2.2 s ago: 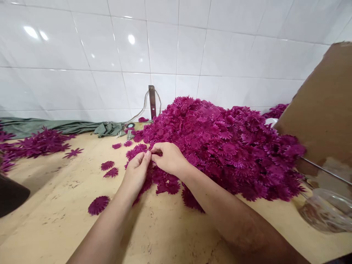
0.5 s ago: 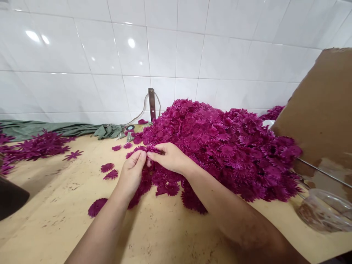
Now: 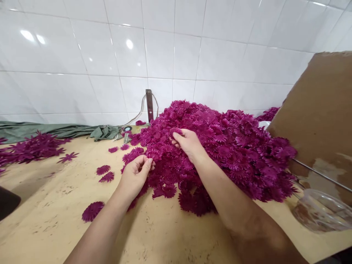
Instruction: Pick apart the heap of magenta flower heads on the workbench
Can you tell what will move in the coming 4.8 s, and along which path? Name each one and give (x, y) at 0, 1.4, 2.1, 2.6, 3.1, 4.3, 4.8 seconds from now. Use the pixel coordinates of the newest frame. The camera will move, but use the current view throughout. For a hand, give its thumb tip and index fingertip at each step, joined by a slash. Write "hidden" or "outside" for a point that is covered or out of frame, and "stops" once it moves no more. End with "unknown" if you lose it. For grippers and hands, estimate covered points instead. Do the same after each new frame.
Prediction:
small stack of magenta flower heads: (152, 156) (144, 151) (132, 160) (137, 157) (141, 160) (122, 158) (141, 160)
left hand: (157, 160)/(151, 169) (147, 155)/(144, 150) (126, 158)/(125, 159) (138, 154)/(136, 155) (146, 153)/(141, 165) (124, 152)/(121, 156) (149, 158)/(140, 165)
right hand: (173, 133)/(170, 135) (144, 151)/(146, 159) (128, 179)/(136, 186) (155, 153)/(153, 149) (136, 166)/(137, 161) (134, 170)/(122, 168) (139, 164)/(140, 158)

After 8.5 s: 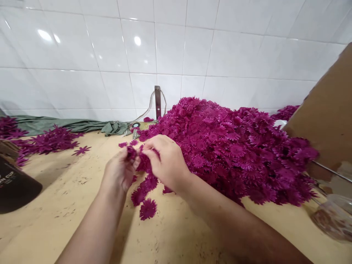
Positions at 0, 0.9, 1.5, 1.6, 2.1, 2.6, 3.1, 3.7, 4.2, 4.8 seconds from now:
small stack of magenta flower heads: (135, 155) (157, 151) (153, 154) (147, 152) (152, 154) (153, 154) (152, 156) (158, 154) (150, 151) (145, 151)
left hand: (130, 150)/(132, 149) (158, 153)/(160, 148) (154, 150)/(151, 153) (149, 149)/(145, 152) (157, 151)/(150, 155) (155, 151)/(148, 152) (154, 152)/(149, 158) (165, 155)/(159, 156) (150, 149)/(144, 151) (150, 150)/(146, 155)
right hand: (147, 150)/(142, 155) (157, 146)/(158, 151) (151, 147)/(161, 154) (150, 149)/(159, 154) (153, 150)/(159, 156) (148, 157)/(154, 157) (153, 161)/(156, 160) (158, 158)/(159, 160) (160, 150)/(160, 151) (153, 162)/(154, 166)

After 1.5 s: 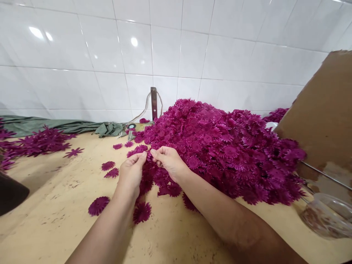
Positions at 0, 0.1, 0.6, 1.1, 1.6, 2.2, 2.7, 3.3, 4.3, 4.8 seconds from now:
small stack of magenta flower heads: (149, 155) (143, 153) (148, 155) (148, 156) (147, 158) (153, 156) (146, 152) (140, 153) (145, 154) (148, 159)
left hand: (149, 152)/(146, 155) (144, 150)/(141, 154) (152, 153)/(145, 157) (150, 152)/(143, 154) (150, 154)/(145, 159) (161, 157)/(155, 158) (145, 150)/(139, 153) (145, 152)/(141, 157) (152, 153)/(147, 162) (157, 155)/(148, 165)
right hand: (146, 149)/(156, 156) (145, 150)/(154, 156) (148, 152)/(154, 158) (144, 159)/(150, 159) (149, 163)/(151, 162) (154, 160)/(155, 161) (155, 152)/(155, 153) (149, 163)/(149, 168) (147, 155)/(148, 158) (146, 162)/(147, 158)

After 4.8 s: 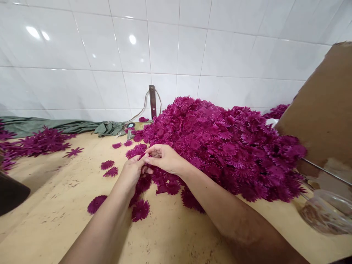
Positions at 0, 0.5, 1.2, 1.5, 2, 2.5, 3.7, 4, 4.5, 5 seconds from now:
small stack of magenta flower heads: (146, 158) (149, 155) (153, 153) (149, 153) (155, 152) (153, 152) (146, 150) (149, 152) (142, 150) (148, 153)
left hand: (155, 153)/(146, 163) (151, 151)/(155, 156) (160, 153)/(153, 157) (155, 150)/(148, 164) (162, 153)/(160, 160) (162, 153)/(154, 157) (149, 153)/(145, 152) (148, 153)/(145, 152) (148, 152)/(142, 154) (155, 150)/(146, 164)
right hand: (144, 160)/(145, 157) (151, 156)/(149, 156) (184, 135)/(178, 128) (144, 159)/(144, 154) (161, 143)/(159, 144) (174, 134)/(175, 128) (159, 142)/(162, 147) (151, 146)/(166, 152) (166, 138)/(170, 142) (143, 156)/(144, 154)

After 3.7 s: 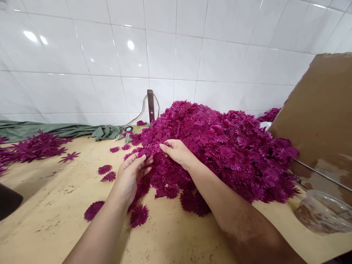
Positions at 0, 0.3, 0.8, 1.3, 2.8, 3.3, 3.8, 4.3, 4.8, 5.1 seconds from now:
small stack of magenta flower heads: (145, 154) (148, 156) (141, 154) (147, 157) (153, 156) (150, 156) (152, 155) (152, 156) (149, 153) (147, 155)
left hand: (148, 157)/(144, 156) (147, 157)/(144, 156) (147, 156)/(141, 159) (154, 154)/(145, 168) (161, 158)/(152, 167) (158, 158)/(149, 168) (157, 156)/(155, 165) (157, 161)/(151, 156) (157, 156)/(152, 159) (153, 155)/(145, 163)
right hand: (158, 145)/(161, 151) (150, 150)/(165, 156) (164, 141)/(169, 146) (141, 160)/(143, 158) (166, 144)/(165, 145) (147, 156)/(147, 152) (153, 151)/(157, 150) (178, 132)/(181, 132) (152, 152)/(151, 153) (168, 141)/(167, 143)

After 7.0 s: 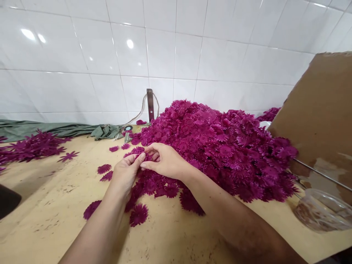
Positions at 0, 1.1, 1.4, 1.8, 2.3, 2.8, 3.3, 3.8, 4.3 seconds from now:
left hand: (150, 156)/(143, 162) (144, 160)/(139, 157) (149, 156)/(144, 155) (156, 156)/(149, 149) (156, 159)/(150, 154) (146, 156)/(139, 150) (147, 151)/(145, 154) (146, 156)/(140, 148) (147, 157)/(140, 149)
right hand: (141, 165)/(143, 156) (163, 142)/(166, 137) (154, 149)/(157, 144) (149, 150)/(156, 149) (143, 155)/(151, 154) (162, 140)/(166, 140) (144, 159)/(146, 155) (167, 139)/(168, 140) (155, 147)/(162, 143)

